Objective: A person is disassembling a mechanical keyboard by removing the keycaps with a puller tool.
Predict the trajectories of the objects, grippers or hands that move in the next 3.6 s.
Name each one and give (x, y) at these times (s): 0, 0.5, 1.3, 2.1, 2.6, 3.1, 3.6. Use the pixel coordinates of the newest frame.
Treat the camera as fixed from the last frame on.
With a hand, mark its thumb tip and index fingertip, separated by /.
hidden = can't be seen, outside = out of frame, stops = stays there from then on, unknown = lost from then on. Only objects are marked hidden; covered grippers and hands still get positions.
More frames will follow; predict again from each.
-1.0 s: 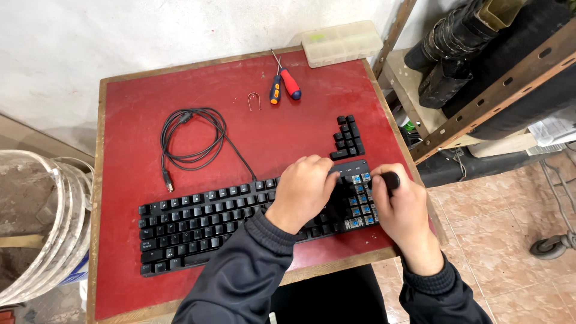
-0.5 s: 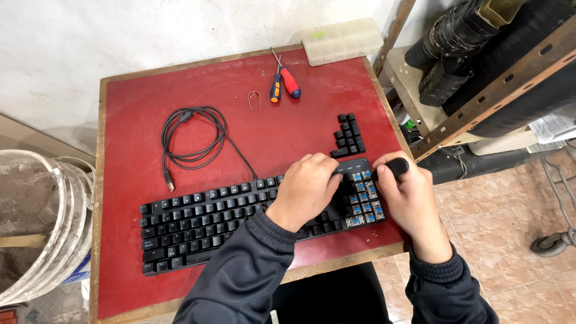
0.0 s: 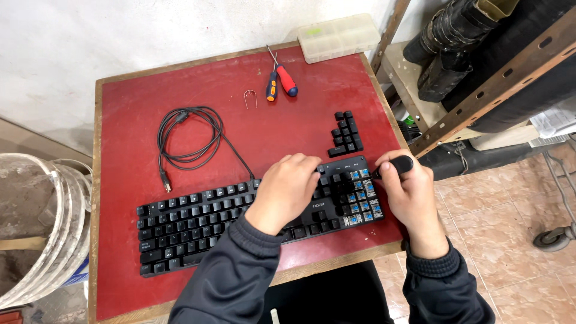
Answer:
black-handled wire keycap puller: (392, 167) (394, 168) (397, 170) (400, 185) stops
black keycap: (347, 179) (352, 183) (342, 178) (309, 141) (318, 133) (325, 127) (331, 124)
left hand: (317, 176)/(319, 166) (330, 186)/(330, 168) (350, 187)/(351, 170) (317, 142)/(316, 134) (320, 119)/(321, 117) (325, 120)/(324, 122) (328, 116)/(326, 119)
right hand: (385, 162)/(375, 164) (399, 157)/(387, 163) (404, 165)/(392, 160) (406, 178)/(395, 175) stops

